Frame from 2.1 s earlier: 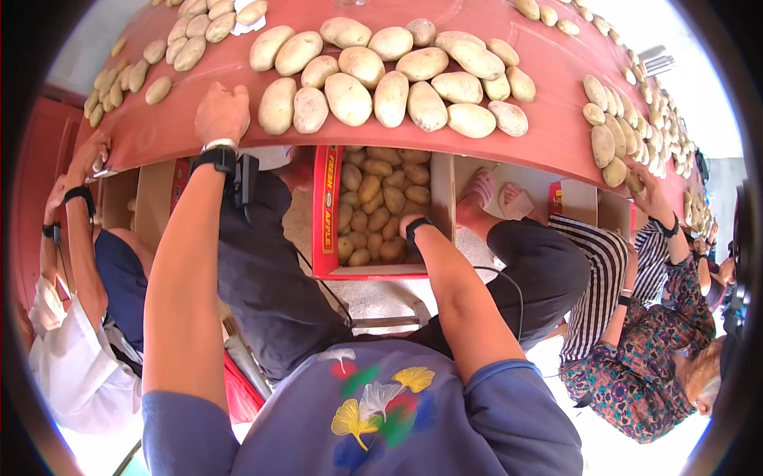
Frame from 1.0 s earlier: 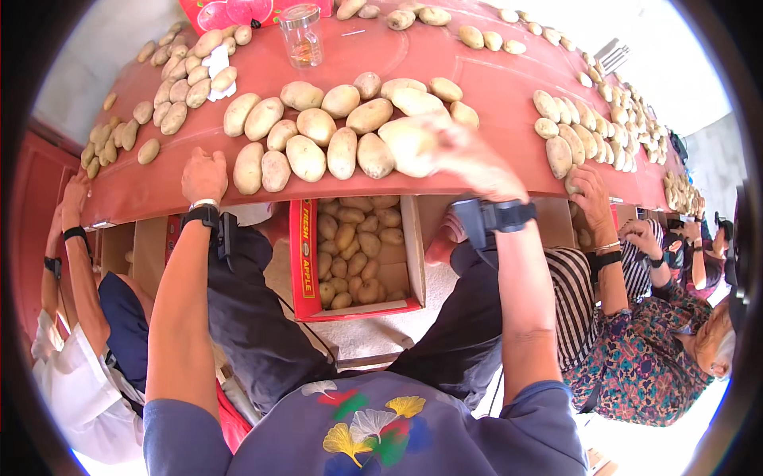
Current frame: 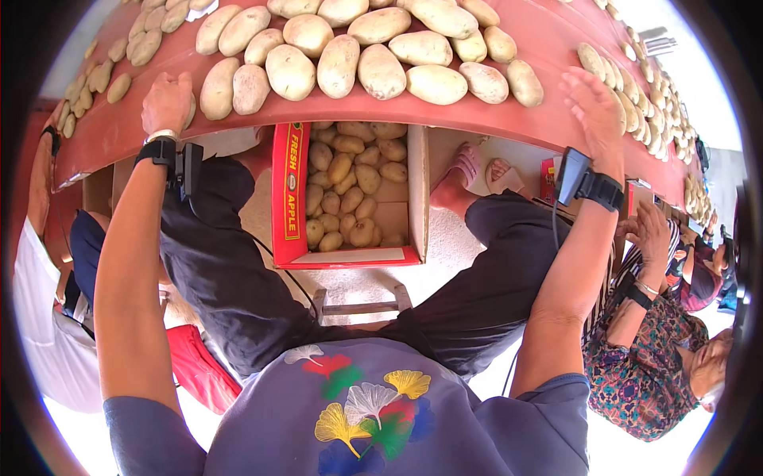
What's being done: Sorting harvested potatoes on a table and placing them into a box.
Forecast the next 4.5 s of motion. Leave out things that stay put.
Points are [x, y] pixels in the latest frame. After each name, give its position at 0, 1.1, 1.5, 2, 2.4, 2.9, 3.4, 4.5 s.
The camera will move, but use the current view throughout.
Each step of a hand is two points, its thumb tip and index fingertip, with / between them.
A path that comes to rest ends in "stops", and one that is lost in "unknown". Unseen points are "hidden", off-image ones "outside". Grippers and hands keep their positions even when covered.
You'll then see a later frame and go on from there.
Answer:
tan oval potato: hidden hidden hidden hidden hidden [570, 39] [483, 42] hidden

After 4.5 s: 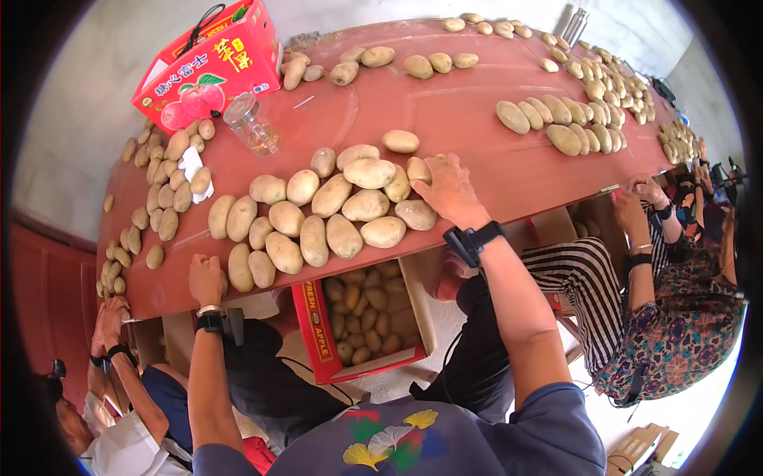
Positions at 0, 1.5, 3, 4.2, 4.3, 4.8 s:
speckled oblong potato: hidden hidden [387, 314] [450, 139] [446, 139] [434, 141]
left hand: [214, 259]/[207, 260] [360, 327]/[362, 312] [385, 329]/[381, 300] [489, 470]/[498, 438] [439, 469]/[451, 444] [324, 321]/[334, 313]
right hand: [417, 183]/[428, 167] [450, 159]/[453, 152] [411, 153]/[409, 154] [453, 139]/[454, 124] [447, 142]/[446, 125] [436, 149]/[433, 129]

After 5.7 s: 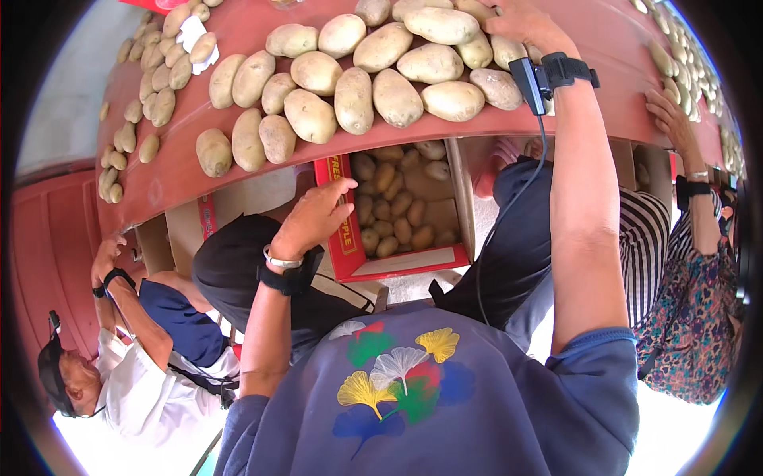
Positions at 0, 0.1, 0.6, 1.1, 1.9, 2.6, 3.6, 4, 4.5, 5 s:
speckled oblong potato: [475, 8] [474, 13] [502, 18] [532, 25] stops
pinkish pale potato: hidden hidden hidden hidden hidden hidden [367, 186] outside [513, 21] [513, 21]
beige oval potato: hidden hidden hidden hidden hidden hidden [392, 250] [395, 215] [421, 193] [401, 132]
left hand: [351, 205]/[354, 184] [354, 202]/[358, 183] [362, 184]/[363, 172] [412, 212]/[419, 203] [419, 225]/[418, 216] [426, 251]/[428, 238] [389, 270]/[354, 134] [372, 198]/[397, 164] [405, 199]/[415, 167] [423, 164]/[342, 109]
right hand: [492, 17]/[493, 6] [488, 20]/[488, 8] [487, 21]/[480, 4] [578, 3]/outside [575, 13]/[575, 2] [551, 9]/[551, 0] [370, 212]/[350, 178] [489, 9]/outside [528, 1]/outside [392, 140]/[382, 108]

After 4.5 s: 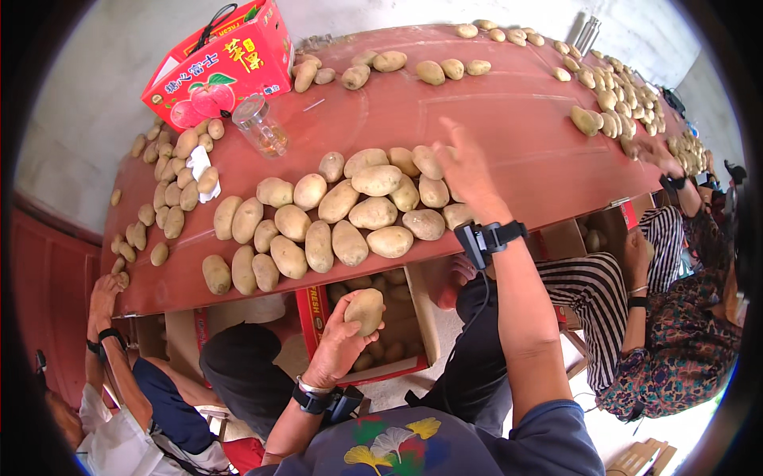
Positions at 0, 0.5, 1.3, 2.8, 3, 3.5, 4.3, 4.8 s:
beige oval potato: [364, 311] [343, 271] [486, 167] [480, 166] stops
long pale potato: hidden hidden hidden [367, 320] [387, 321] [378, 268] [506, 179] [496, 185]
left hand: [355, 315]/[364, 292] [365, 290]/[308, 255] [318, 315]/[320, 301] [369, 337]/[372, 311] [388, 338]/[392, 301] [376, 283]/[349, 233] [387, 322]/[391, 305] [325, 308]/[322, 297]
right hand: [438, 142]/[443, 118] [341, 276]/[337, 252] [491, 161]/[491, 144] [488, 171]/[492, 151] [484, 167]/[494, 139] [376, 281]/[370, 258] [510, 161]/[513, 155] [509, 180]/[520, 172]

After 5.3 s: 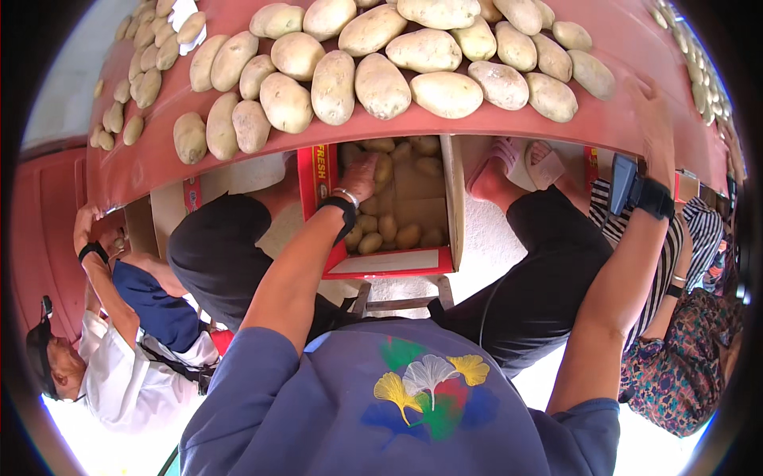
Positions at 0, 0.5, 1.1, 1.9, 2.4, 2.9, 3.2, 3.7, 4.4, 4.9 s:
yellowish potato: hidden hidden [416, 196] [586, 28] [559, 27] stops
smooth oblong potato: hidden hidden hidden hidden hidden hidden hidden [389, 130] [609, 107] [580, 97]
left hand: [371, 181]/[377, 153] [385, 177]/[385, 158] [412, 221]/[424, 187] [344, 180]/[348, 160] [370, 174]/[375, 162] [389, 196]/[397, 187] [405, 196]/[411, 183] [427, 175]/[321, 76] [359, 221]/[361, 191] [315, 187]/[310, 169]
right hand: [620, 77]/[630, 75] [633, 73]/[645, 69] [520, 65]/[518, 47] [590, 17]/[605, 0] [571, 18]/[574, 6] [649, 46]/[648, 34] [659, 42]/[653, 27] [382, 172]/[379, 83] [598, 120]/[611, 92] [587, 109]/[595, 98]

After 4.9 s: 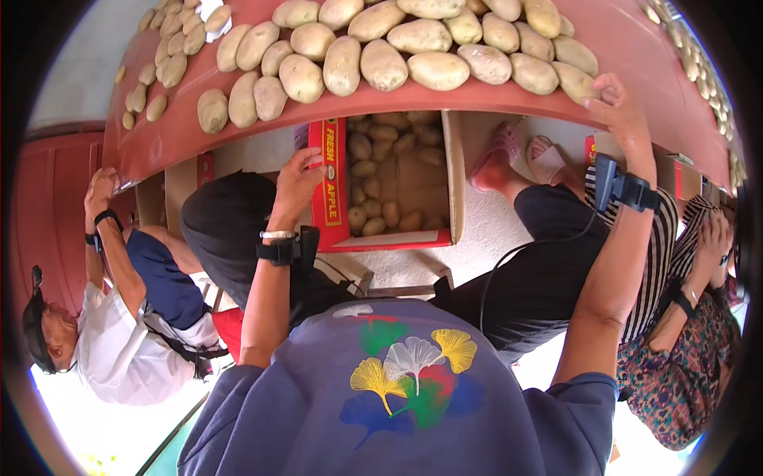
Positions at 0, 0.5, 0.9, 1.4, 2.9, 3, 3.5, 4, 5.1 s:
left hand: [322, 167]/[319, 151] [373, 190]/[380, 184] [368, 200]/[381, 187] [375, 198]/[378, 190] [356, 179]/[350, 136] [347, 179]/[343, 143] [366, 190]/[370, 173] [354, 225]/[354, 220] [376, 122]/[391, 115]
right hand: [586, 98]/[595, 88] [640, 75]/[639, 78] [649, 69]/[644, 67] [641, 54]/[637, 50] [579, 34]/[597, 32] [573, 36]/[588, 35] [639, 39]/[637, 22] [629, 19]/[632, 6] [584, 24]/[574, 32]

